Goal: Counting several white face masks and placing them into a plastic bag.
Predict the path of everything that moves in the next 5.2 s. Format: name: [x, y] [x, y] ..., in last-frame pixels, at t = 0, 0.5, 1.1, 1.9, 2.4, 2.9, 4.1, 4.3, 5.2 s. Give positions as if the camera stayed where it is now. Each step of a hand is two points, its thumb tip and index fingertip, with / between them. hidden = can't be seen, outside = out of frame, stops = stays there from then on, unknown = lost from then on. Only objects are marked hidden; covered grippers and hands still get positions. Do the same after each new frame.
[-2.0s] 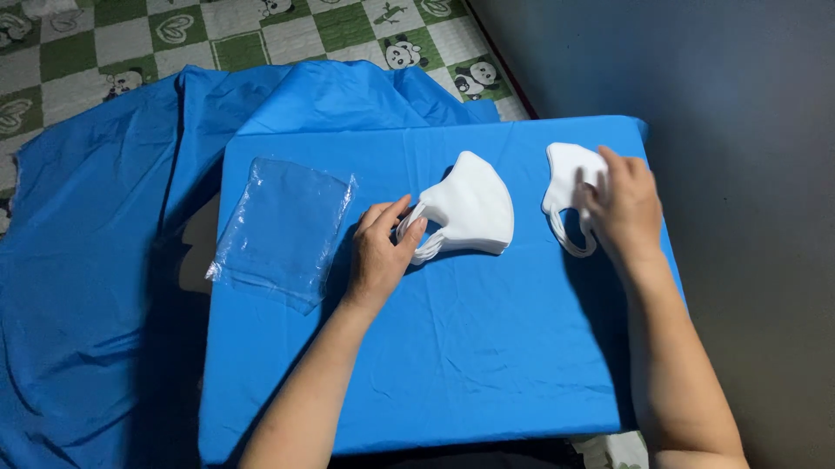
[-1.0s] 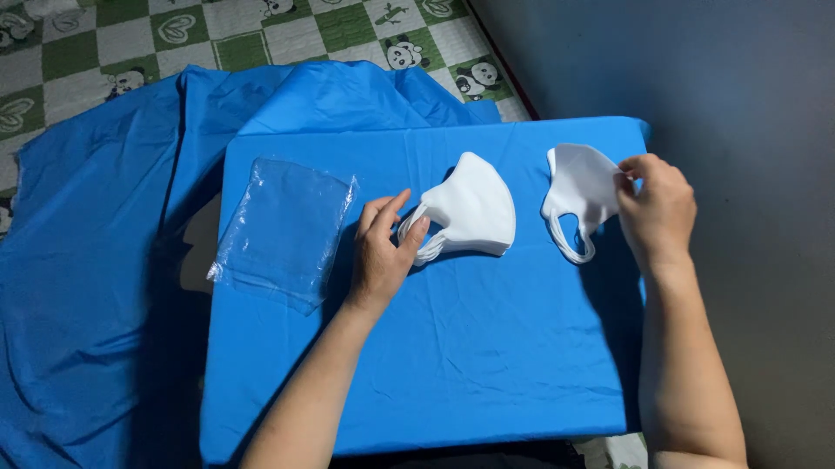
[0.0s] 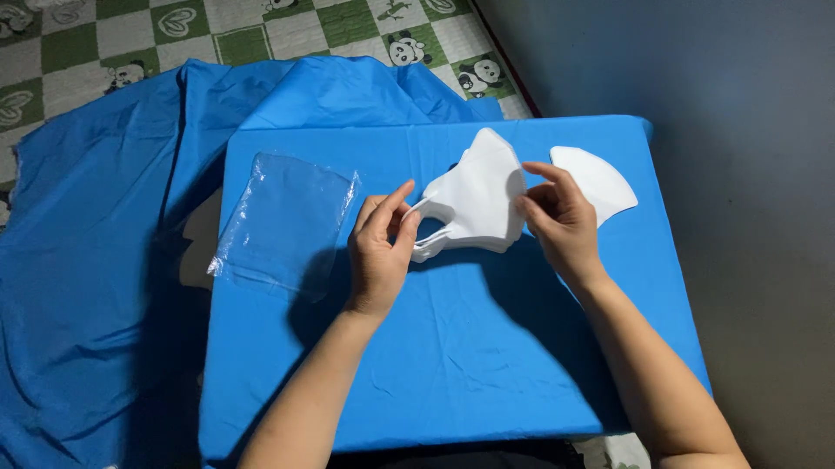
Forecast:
white face mask: [591, 185] [591, 185] [591, 185] [578, 193] [583, 203] [499, 223] [473, 199] stops
left hand: [412, 213]/[408, 181] [419, 227]/[417, 190] [426, 222]/[405, 187] [425, 220]/[404, 188] [433, 223]/[413, 180] [460, 248]/[450, 193] [415, 228]/[419, 193] [413, 227]/[418, 194] [426, 220]/[411, 188]
right hand: [520, 199]/[528, 168] [509, 204]/[500, 191] [570, 182]/[572, 153] [587, 186]/[602, 165] [611, 179]/[614, 172] [543, 205]/[543, 195] [517, 192]/[507, 177] [515, 195]/[504, 181] [592, 205]/[607, 165]

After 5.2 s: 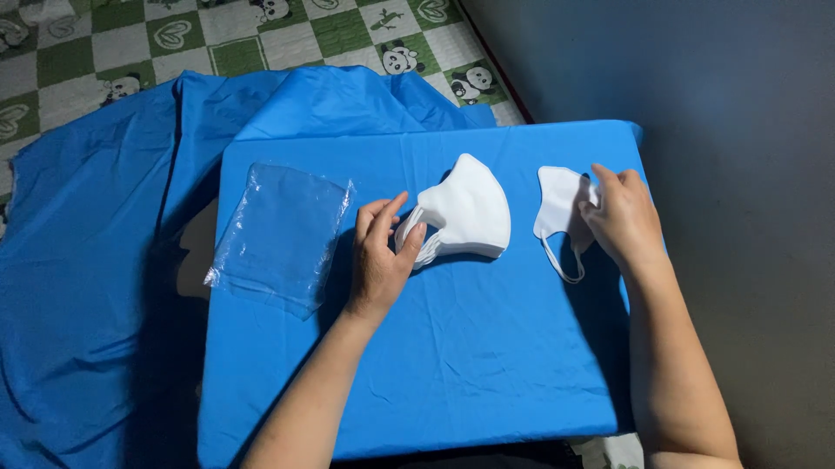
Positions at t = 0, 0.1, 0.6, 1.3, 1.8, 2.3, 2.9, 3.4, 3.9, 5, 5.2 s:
stack of white face masks: [465, 214] [465, 214] [465, 214] [465, 214] [465, 214] [465, 214] [471, 206] [479, 212] [484, 212] [472, 241] [475, 241]
white face mask: [569, 205] [568, 204] [568, 205] [559, 214] [479, 200] [465, 199] [471, 200] hidden hidden hidden hidden
left hand: [421, 226]/[404, 195] [421, 226]/[406, 192] [426, 228]/[414, 192] [448, 246]/[431, 200] [422, 227]/[412, 190] [407, 223]/[405, 192] [436, 228]/[408, 188] [453, 197]/[421, 180] [467, 206]/[439, 188] [459, 266]/[434, 217] [456, 266]/[433, 221]
right hand: [584, 208]/[597, 168] [583, 204]/[593, 174] [582, 205]/[596, 180] [580, 202]/[589, 189] [534, 227]/[517, 188] [506, 202]/[498, 186] [492, 209]/[507, 172] [485, 214]/[499, 177] [488, 215]/[501, 174] [466, 265]/[478, 198] [465, 264]/[480, 200]

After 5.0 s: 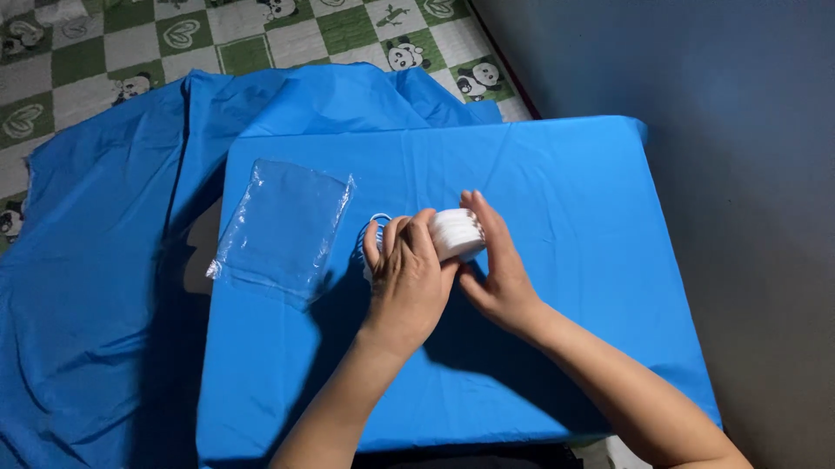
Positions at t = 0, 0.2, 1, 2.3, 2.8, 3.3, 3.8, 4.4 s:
stack of white face masks: [451, 234] [452, 234] [462, 240] [454, 243] [448, 271] [437, 279] stops
clear plastic bag: [282, 232] [282, 232] [282, 232] [282, 232] [282, 232] [282, 232] [282, 232] [331, 231]
left hand: [459, 263]/[432, 214] [455, 263]/[431, 217] [459, 262]/[438, 230] [456, 269]/[431, 232] [392, 328]/[392, 274] [373, 354]/[357, 298] [264, 291]/[249, 233] [286, 261]/[281, 216]
right hand: [465, 262]/[476, 194] [463, 261]/[477, 196] [473, 265]/[485, 194] [456, 268]/[452, 210] [474, 270]/[459, 246] [451, 273]/[436, 227] [449, 274]/[433, 232] [447, 278]/[438, 236]

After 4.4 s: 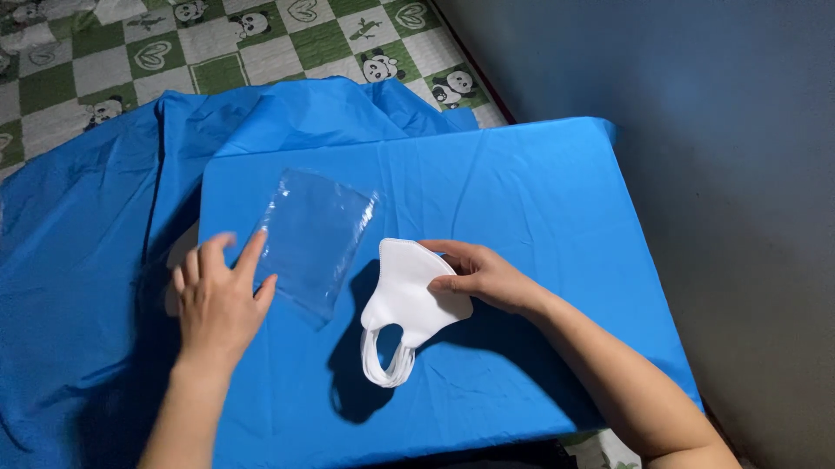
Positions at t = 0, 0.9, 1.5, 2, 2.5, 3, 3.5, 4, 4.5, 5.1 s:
stack of white face masks: [414, 293] [414, 298] [414, 296] [413, 290] [412, 284] [412, 287] [411, 279] [401, 271] [396, 268] [392, 265]
clear plastic bag: [311, 245] [306, 200] [388, 203] [377, 199] [377, 193] [393, 196] [397, 200] [389, 198] [384, 207] [383, 207]
left hand: [267, 278]/[260, 233] [288, 231]/[280, 212] [384, 240]/[369, 220] [380, 230]/[371, 212] [373, 229]/[375, 206] [391, 246]/[400, 223] [396, 259]/[353, 226] [394, 258]/[384, 240] [395, 248]/[382, 243] [393, 246]/[379, 246]
right hand: [430, 285]/[419, 244] [433, 290]/[418, 251] [435, 287]/[419, 246] [431, 276]/[407, 257] [429, 272]/[408, 248] [428, 278]/[411, 251] [429, 267]/[418, 245] [425, 311]/[410, 242] [444, 271]/[398, 239] [433, 277]/[389, 245]

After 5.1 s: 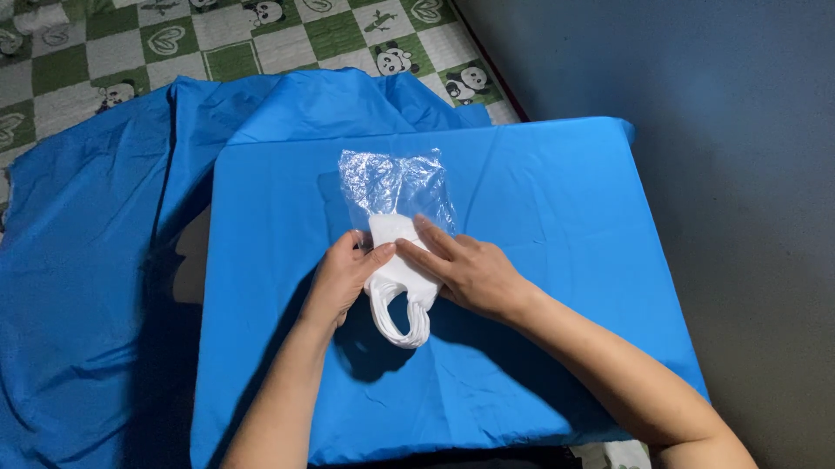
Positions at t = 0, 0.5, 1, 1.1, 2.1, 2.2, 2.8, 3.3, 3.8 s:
stack of white face masks: [401, 262] [404, 254] [412, 240] [411, 232] [383, 191] [378, 188] [406, 191] stops
clear plastic bag: [395, 203] [400, 200] [399, 195] [394, 193] [376, 196] [373, 195] [404, 204] stops
left hand: [403, 243]/[388, 242] [371, 251]/[381, 231] [372, 253]/[370, 219] [368, 252]/[363, 214] [378, 258]/[368, 202] [384, 266]/[382, 207] [389, 274]/[383, 210] [400, 261]/[388, 263] [402, 241]/[416, 194]
right hand: [441, 275]/[399, 241] [440, 269]/[402, 232] [449, 241]/[411, 218] [444, 234]/[405, 213] [397, 210]/[347, 190] [392, 207]/[342, 186] [435, 235]/[411, 193] [442, 252]/[422, 209] [437, 251]/[421, 211]

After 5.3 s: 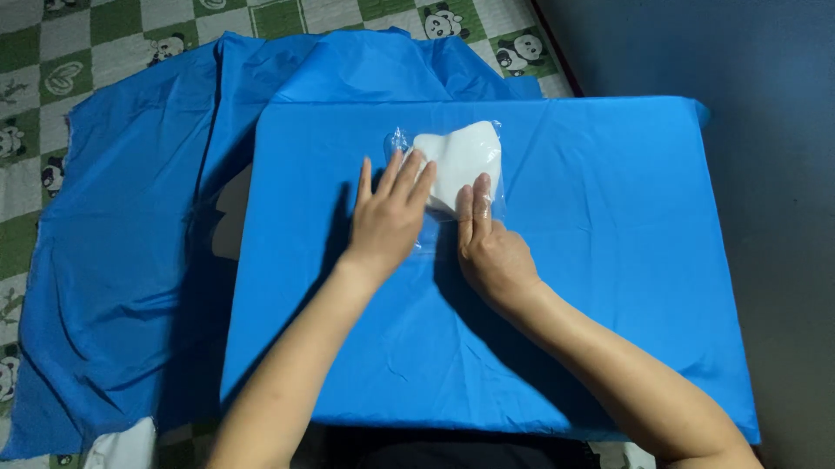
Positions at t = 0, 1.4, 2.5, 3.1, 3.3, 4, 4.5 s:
left hand: [419, 189]/[435, 166] [441, 225]/[424, 180] [419, 218]/[410, 167] [443, 217]/[423, 154] [432, 220]/[406, 157] [409, 220]/[420, 204] [427, 286]/[418, 218]
right hand: [480, 231]/[467, 188] [448, 209]/[454, 187] [458, 210]/[449, 190] [461, 215]/[453, 195] [458, 217]/[452, 193] [454, 284]/[434, 265] [495, 247]/[480, 230]

